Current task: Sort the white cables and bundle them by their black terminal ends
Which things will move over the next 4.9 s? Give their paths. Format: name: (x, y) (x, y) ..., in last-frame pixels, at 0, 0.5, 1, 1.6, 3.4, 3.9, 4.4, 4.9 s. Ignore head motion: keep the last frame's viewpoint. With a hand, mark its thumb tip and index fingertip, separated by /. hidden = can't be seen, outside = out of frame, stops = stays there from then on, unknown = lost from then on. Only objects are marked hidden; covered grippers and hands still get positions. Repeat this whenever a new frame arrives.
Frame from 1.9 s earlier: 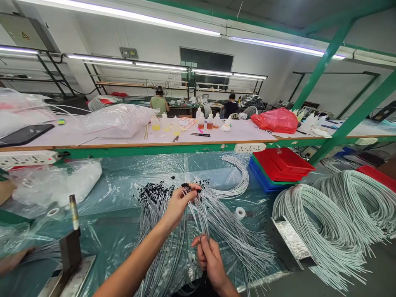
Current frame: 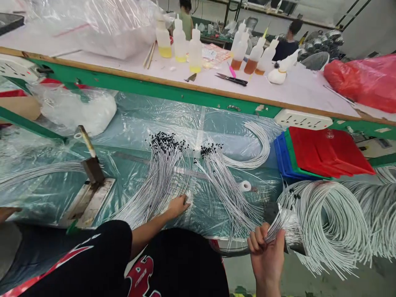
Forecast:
small bunch of white cables with black ends: (272, 232) (270, 215) (292, 232) (302, 236) hidden hidden (250, 191) (209, 197)
white tape roll: (246, 186) (246, 186) (246, 186) (247, 176) hidden hidden hidden hidden
left hand: (190, 202)/(186, 199) (187, 205)/(183, 202) (221, 163)/(218, 157) (246, 181)/(247, 171) (197, 151)/(193, 150) (199, 141)/(195, 141) (189, 138)/(193, 142) (226, 158)/(218, 171)
right hand: (282, 228)/(264, 240) (280, 209)/(267, 224) (301, 230)/(284, 240) (311, 236)/(290, 244) unknown

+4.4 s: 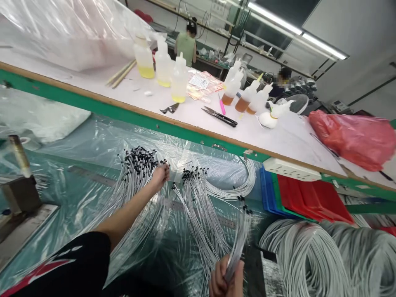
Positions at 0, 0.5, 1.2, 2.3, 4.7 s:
small bunch of white cables with black ends: (235, 257) (172, 291) hidden hidden hidden
left hand: (171, 166)/(175, 170) (203, 241)/(192, 247) unknown
right hand: (238, 259)/(220, 276) outside unknown

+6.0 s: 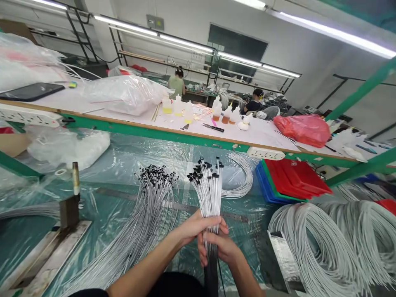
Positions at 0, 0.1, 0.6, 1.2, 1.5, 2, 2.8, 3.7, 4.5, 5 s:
large bundle of white cables with black ends: (211, 227) (211, 231) (209, 248) (202, 268) (204, 261) (208, 258) (209, 244) (218, 248) (216, 245) (211, 246)
left hand: (223, 217)/(224, 224) (223, 225)/(227, 230) (212, 223)/(212, 218) (224, 186)/(217, 199) (227, 166)/(231, 177) (246, 210)/(239, 208) (229, 206)/(234, 171) (232, 223)/(248, 201) (231, 197)/(237, 187) (241, 181)/(240, 168)
right hand: (203, 235)/(201, 244) (202, 233)/(200, 243) (199, 243)/(195, 246) (190, 279)/(186, 280) (191, 277)/(189, 274) (195, 263)/(198, 261) (196, 244)/(199, 246) (204, 241)/(206, 245) (201, 245)/(202, 243) (196, 252)/(198, 246)

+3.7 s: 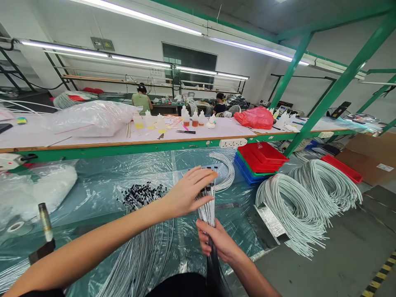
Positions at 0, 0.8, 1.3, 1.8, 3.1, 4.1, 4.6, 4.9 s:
large bundle of white cables with black ends: (209, 219) (207, 218) (204, 222) (202, 223) (208, 219) (208, 222) (210, 220) (211, 223)
left hand: (213, 195)/(220, 176) (208, 177)/(212, 171) (212, 164)/(212, 157) (218, 173)/(223, 166) (221, 195)/(227, 193) (203, 168)/(207, 163) (194, 156)/(193, 156) (201, 166)/(207, 164)
right hand: (197, 219)/(201, 226) (195, 222)/(198, 226) (192, 228)/(195, 229) (190, 230)/(194, 229) (195, 223)/(198, 225) (194, 225)/(198, 226) (196, 229)/(200, 229) (197, 229)/(201, 231)

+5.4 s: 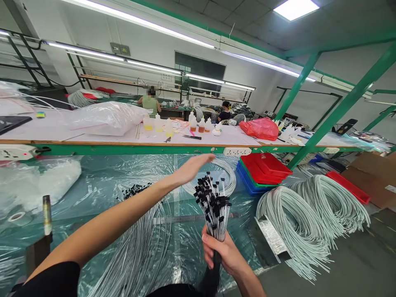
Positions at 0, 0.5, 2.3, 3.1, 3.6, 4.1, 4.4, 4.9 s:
large bundle of white cables with black ends: (216, 231) (215, 234) (222, 233) (246, 198) (249, 203) (233, 222) (223, 213) (252, 218)
left hand: (213, 162)/(219, 165) (222, 171)/(228, 174) (244, 187)/(246, 190) (255, 222)/(250, 218) (227, 209)/(226, 208) (185, 215)/(187, 216) (177, 200)/(180, 201) unknown
right hand: (203, 236)/(205, 239) (199, 239)/(203, 242) (208, 227)/(211, 229) (250, 165)/(258, 173) (286, 174)/(280, 181) (291, 198)/(295, 211) (285, 196)/(286, 210) (307, 195)/(295, 195)

